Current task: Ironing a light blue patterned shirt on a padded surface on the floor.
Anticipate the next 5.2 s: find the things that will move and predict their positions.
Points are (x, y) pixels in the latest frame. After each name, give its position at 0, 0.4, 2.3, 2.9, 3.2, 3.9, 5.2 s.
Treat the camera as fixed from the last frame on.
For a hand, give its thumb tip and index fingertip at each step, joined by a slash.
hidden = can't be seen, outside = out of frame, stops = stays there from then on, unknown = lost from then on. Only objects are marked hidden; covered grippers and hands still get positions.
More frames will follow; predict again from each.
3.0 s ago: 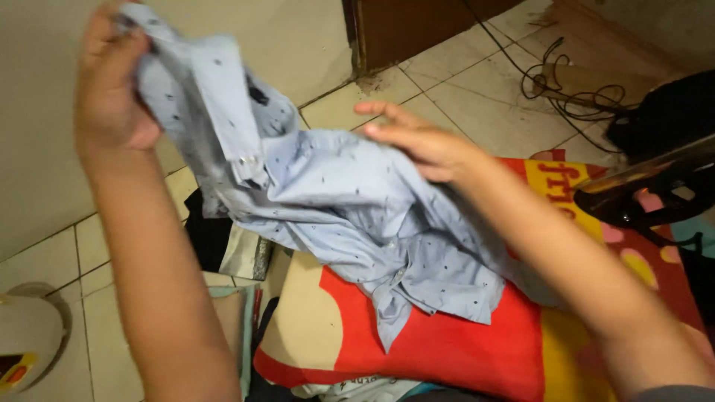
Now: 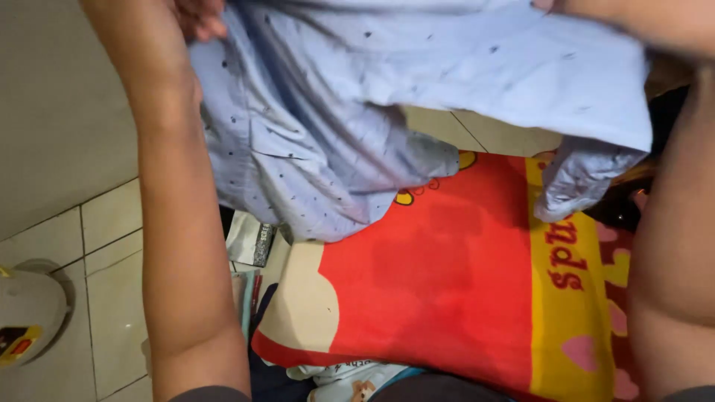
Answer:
light blue patterned shirt: (357, 100) (324, 123) (345, 161) (356, 130) (488, 110) (488, 104) outside
left hand: outside outside (332, 130)/(312, 126) outside (318, 14)/(363, 9) (373, 29)/(419, 8) outside

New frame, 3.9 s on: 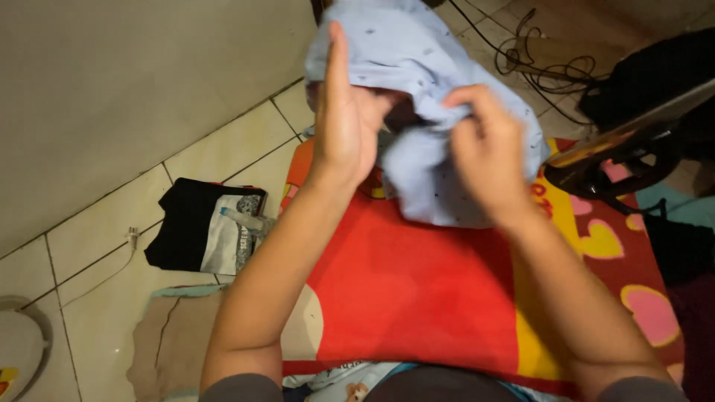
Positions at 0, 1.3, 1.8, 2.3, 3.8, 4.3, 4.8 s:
light blue patterned shirt: (436, 100) (655, 210) (654, 187) (579, 204) (536, 192) (536, 192) (518, 196)
left hand: (326, 39)/(368, 19) outside (259, 47)/(262, 29) (238, 140)/(232, 138) (270, 171)/(272, 169) (278, 217)/(286, 193) (256, 187)/(263, 173)

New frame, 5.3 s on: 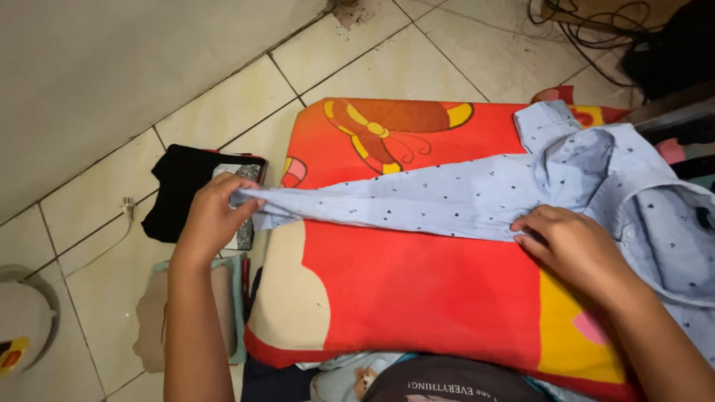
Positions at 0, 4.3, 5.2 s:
light blue patterned shirt: (553, 190) outside (597, 224)
left hand: (259, 201)/(256, 185) (332, 104)/(314, 103) (280, 182)/(279, 171)
right hand: (522, 237)/(521, 228) outside (532, 270)/(520, 255)

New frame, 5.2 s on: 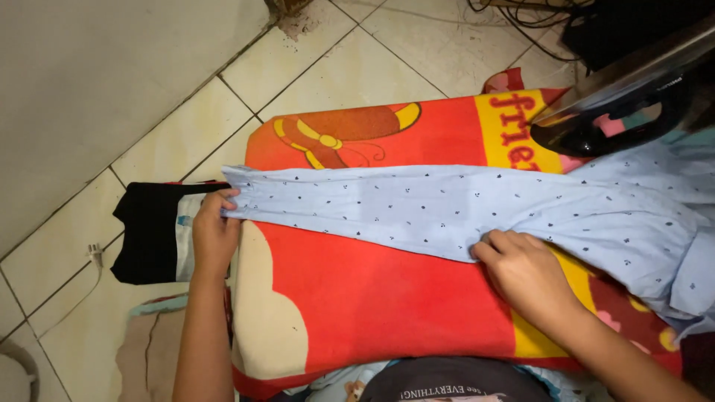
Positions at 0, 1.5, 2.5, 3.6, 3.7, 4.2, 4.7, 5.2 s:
light blue patterned shirt: (547, 212) (621, 219) (565, 220) (563, 226) (564, 226) (572, 224) (555, 220) (519, 218)
left hand: (236, 212)/(232, 202) (307, 119)/(298, 109) (284, 154)/(291, 140) (494, 178)/(485, 170) (494, 175)/(486, 168) (477, 182)/(460, 173) (369, 153)/(361, 151) (240, 192)/(244, 195)

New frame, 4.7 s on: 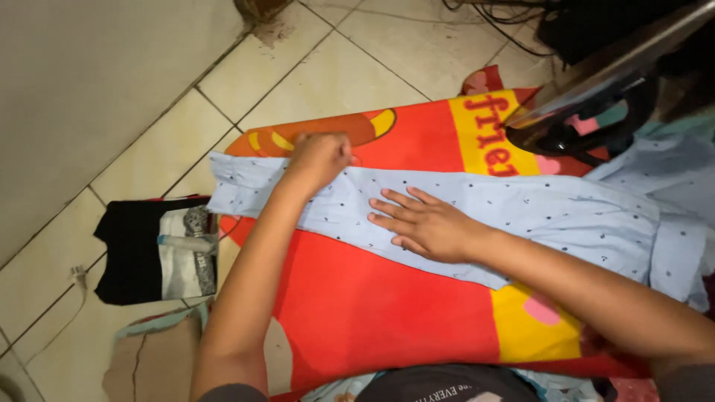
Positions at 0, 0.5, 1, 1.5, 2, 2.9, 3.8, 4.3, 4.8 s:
light blue patterned shirt: (536, 221) (491, 222) (479, 226) (489, 219) (477, 225) (451, 213) (438, 212) (445, 211) (473, 224)
left hand: (350, 159)/(341, 157) (222, 203)/(227, 205) (225, 198)/(221, 204) (224, 201)/(216, 201) (218, 200)/(209, 200) (222, 169)/(225, 164) (203, 191)/(220, 187) (230, 176)/(228, 188) (260, 187)/(260, 174)
right hand: (399, 240)/(376, 216) (330, 214)/(311, 193) (309, 173)/(321, 157) (347, 170)/(360, 159) (339, 260)/(316, 229) (248, 183)/(233, 152) (230, 181)/(225, 168) (236, 167)/(221, 150) (295, 231)/(280, 212)

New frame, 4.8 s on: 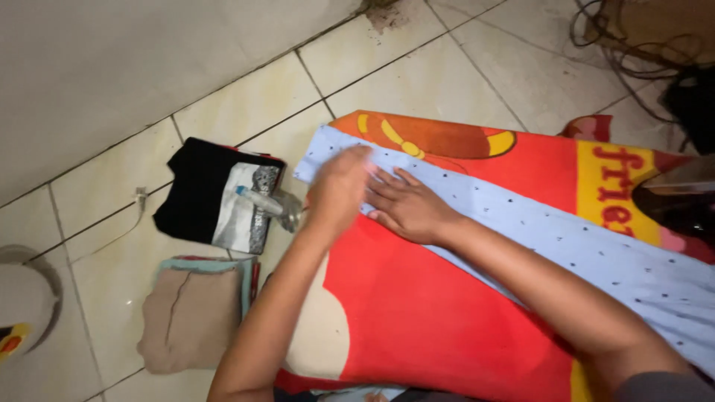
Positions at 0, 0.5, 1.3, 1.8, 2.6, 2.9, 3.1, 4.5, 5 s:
clear spray bottle with blue nozzle: (279, 208) (279, 208) (273, 203) (258, 202) (223, 198) (420, 329) (539, 315) (593, 382) outside
left hand: (361, 164)/(361, 151) (385, 193)/(370, 152) (243, 200)/(240, 194) (292, 215)/(275, 178) (235, 185)/(220, 173) (365, 184)/(356, 162) (415, 197)/(421, 203) (226, 131)/(268, 147) (273, 106)/(303, 131)
right hand: (378, 217)/(365, 194) (471, 243)/(463, 204) (414, 230)/(405, 195) (410, 233)/(399, 199) (390, 219)/(381, 184) (363, 222)/(368, 135) (453, 216)/(446, 188) (466, 260)/(442, 219) (630, 345)/(621, 314)

